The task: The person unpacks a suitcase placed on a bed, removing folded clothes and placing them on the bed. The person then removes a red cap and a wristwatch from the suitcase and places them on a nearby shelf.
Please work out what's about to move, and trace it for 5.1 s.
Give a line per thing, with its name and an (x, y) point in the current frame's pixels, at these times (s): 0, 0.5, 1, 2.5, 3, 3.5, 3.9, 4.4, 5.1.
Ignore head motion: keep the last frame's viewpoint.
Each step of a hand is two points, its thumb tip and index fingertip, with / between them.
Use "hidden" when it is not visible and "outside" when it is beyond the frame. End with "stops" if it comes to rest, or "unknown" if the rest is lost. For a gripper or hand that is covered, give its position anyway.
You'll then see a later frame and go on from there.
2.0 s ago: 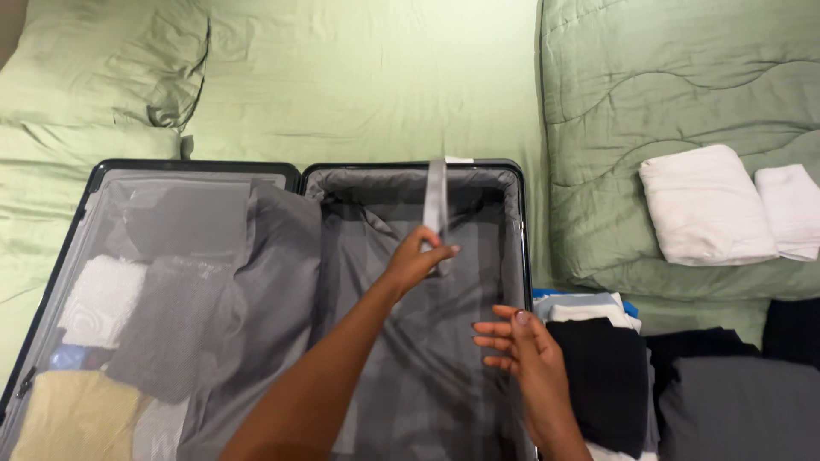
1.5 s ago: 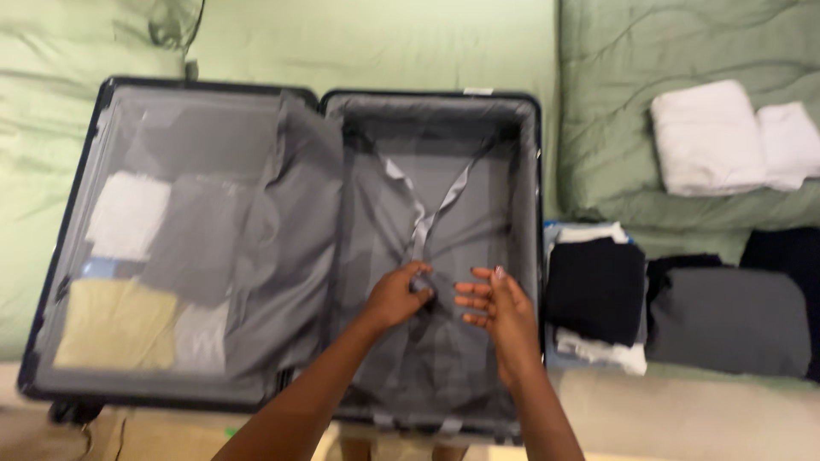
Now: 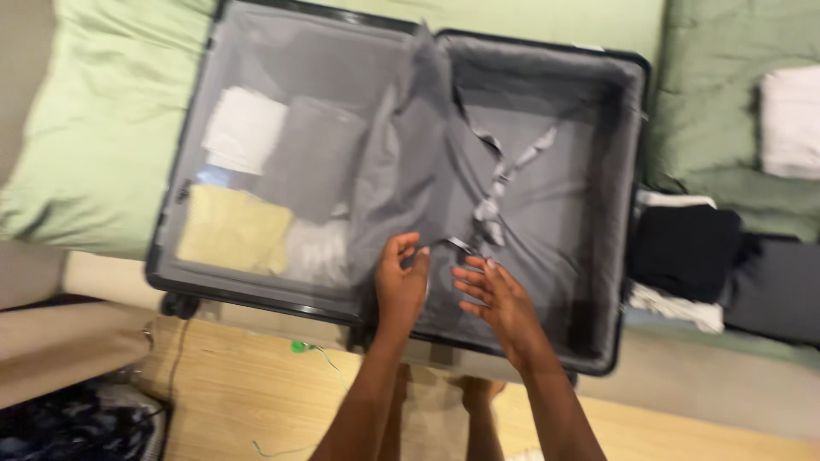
zippered mesh suitcase divider: (282, 154) (282, 154) (282, 154) (282, 154) (282, 154) (282, 154) (253, 216) (218, 213) (279, 199)
gray fabric suitcase flap: (404, 166) (411, 177) (411, 186) stops
gray suitcase strap: (455, 246) (504, 315) hidden hidden hidden hidden hidden hidden hidden
left hand: (425, 251)/(413, 237) (406, 285)/(385, 266) (373, 277)/(343, 245) (214, 339)/(207, 334) (138, 294)/(94, 283) (188, 283)/(163, 276) (187, 284)/(156, 277) (176, 290)/(147, 274) (205, 211)/(169, 180)
right hand: (491, 261)/(466, 261) (427, 241)/(431, 241) (467, 238)/(475, 216) (323, 271)/(317, 273) (200, 272)/(204, 258) (201, 258)/(193, 241) (194, 261)/(193, 246) (183, 267)/(189, 257) (234, 107)/(246, 103)

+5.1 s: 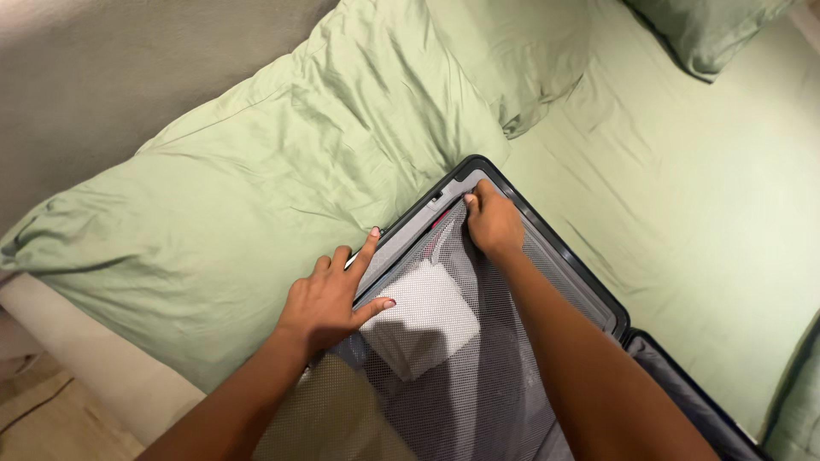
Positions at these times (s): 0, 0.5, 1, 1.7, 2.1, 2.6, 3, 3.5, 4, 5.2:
zippered mesh suitcase divider: (468, 346) (455, 341) (448, 331) (459, 348) (459, 348) (459, 348) (451, 378) (438, 350) (441, 348) (407, 364)
left hand: (394, 305)/(374, 232) (389, 297)/(375, 224) (390, 289)/(374, 218) (386, 282)/(371, 215) (379, 268)/(367, 218) (300, 331)/(295, 299) (262, 350)/(270, 329) (228, 364)/(234, 344) (240, 327)/(254, 311) (223, 326)/(234, 309)
right hand: (469, 197)/(479, 201) (497, 190)/(505, 200) (515, 201)/(520, 212) (606, 326)/(607, 345) (504, 316)/(497, 317) (366, 325)/(364, 317) (282, 366)/(324, 342) (299, 329)/(321, 315) (275, 360)/(278, 356) (229, 333)/(258, 320)

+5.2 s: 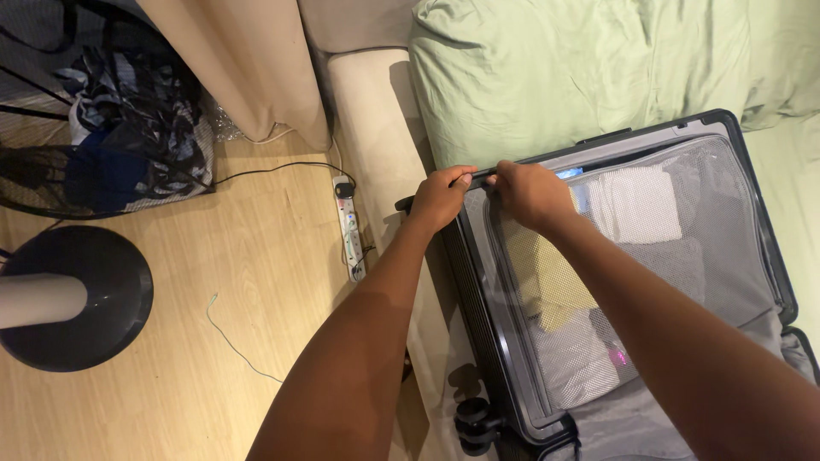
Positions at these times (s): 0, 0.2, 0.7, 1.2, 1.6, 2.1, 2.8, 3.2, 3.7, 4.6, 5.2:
zippered mesh suitcase divider: (634, 269) (637, 269) (643, 261) (670, 285) (753, 344) (768, 357) (811, 411) (809, 414) (756, 387) (698, 366) (713, 375)
left hand: (468, 178)/(472, 173) (470, 178)/(474, 172) (495, 233)/(495, 196) (579, 248)/(564, 233) outside/(688, 449) (740, 400)/(701, 364) outside (763, 384)/(779, 371) (684, 326)/(722, 282) (682, 311)/(709, 266) (684, 313)/(705, 265)
right hand: (489, 179)/(505, 184) (482, 208)/(484, 207) (505, 302)/(514, 295) (552, 422)/(547, 415) (716, 441)/(684, 425) (699, 431)/(689, 431) outside outside/(776, 443) (685, 383)/(741, 392) (733, 318)/(777, 328) (753, 315)/(792, 333)

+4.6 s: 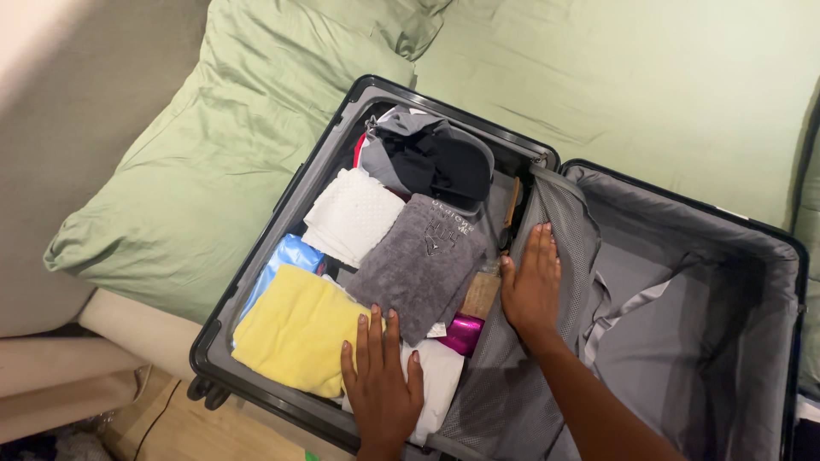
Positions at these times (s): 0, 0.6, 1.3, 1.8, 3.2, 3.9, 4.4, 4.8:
stack of baseball caps: (425, 158) (425, 158) (425, 158) (425, 158) (425, 158) (425, 158) (419, 174) (419, 174)
bunch of wristwatches: (512, 205) (512, 205) (509, 201) (503, 206) (380, 265) (414, 303) stops
zippered mesh suitcase divider: (538, 307) (550, 304) (560, 279) (554, 280) (526, 308) (551, 304) stops
left hand: (414, 354)/(389, 313) (425, 345)/(394, 307) (518, 208)/(506, 216) (520, 209)/(513, 220) (369, 246)/(382, 256) (359, 227)/(309, 187) (384, 174)/(329, 165) (378, 164)/(331, 169)
right hand: (507, 258)/(540, 227) (512, 243)/(550, 219) (520, 233)/(548, 213) (516, 232)/(546, 213) (501, 243)/(530, 216) (491, 212)/(484, 227) (474, 195)/(475, 211) (458, 179)/(458, 195)

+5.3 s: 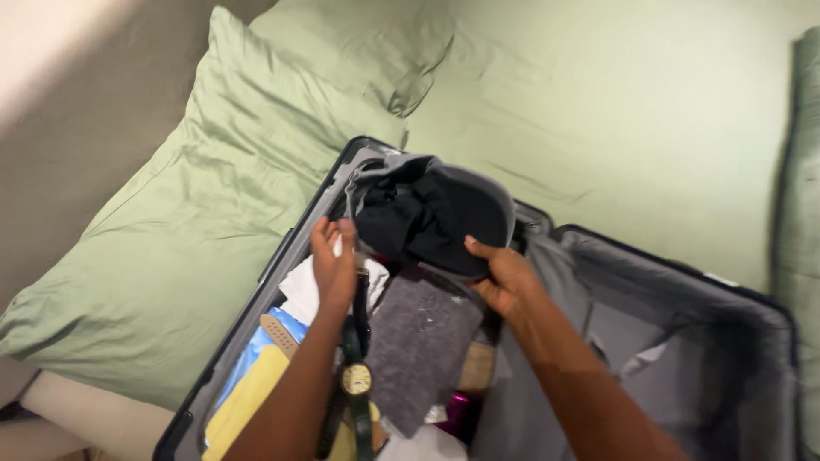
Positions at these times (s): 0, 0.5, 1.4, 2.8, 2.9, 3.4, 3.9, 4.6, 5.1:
stack of baseball caps: (429, 215) (580, 229) hidden hidden hidden hidden hidden hidden hidden
left hand: (343, 220)/(324, 213) (504, 354)/(541, 298) unknown
right hand: (470, 237)/(465, 237) (721, 374)/(766, 283) unknown

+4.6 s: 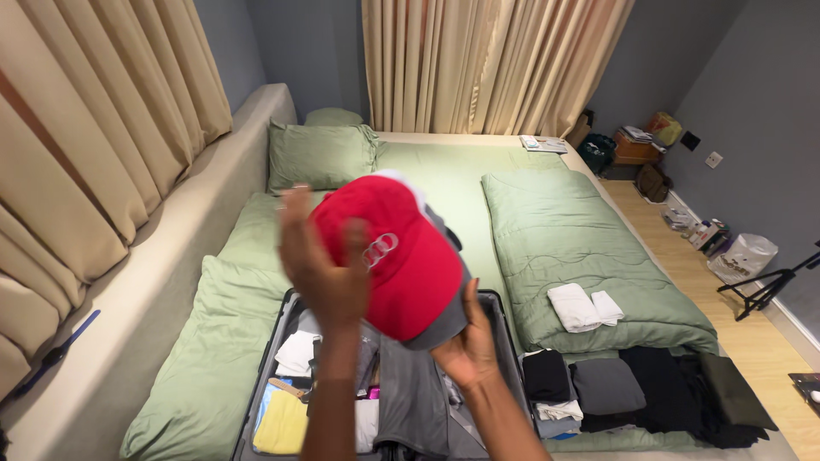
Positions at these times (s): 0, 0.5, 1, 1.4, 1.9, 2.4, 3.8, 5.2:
stack of baseball caps: (391, 256) (375, 257) (353, 275) (373, 295) (406, 330) (393, 345) (372, 385) (615, 402)
bunch of wristwatches: (307, 382) (307, 382) (307, 382) (307, 382) (307, 382) (307, 382) (298, 399) (513, 383)
left hand: (364, 226)/(308, 198) (359, 258)/(309, 250) (334, 287)/(298, 290) (359, 309)/(327, 312) (350, 376)/(349, 375) (333, 423)/(329, 425) (321, 423)/(293, 438) (487, 368)/(482, 370)
right hand: (476, 280)/(434, 270) (390, 301)/(393, 292) (363, 304)/(364, 310) (383, 322)/(390, 332) (414, 337)/(422, 349) (401, 354)/(417, 367) (383, 392)/(393, 403) (651, 420)/(652, 422)

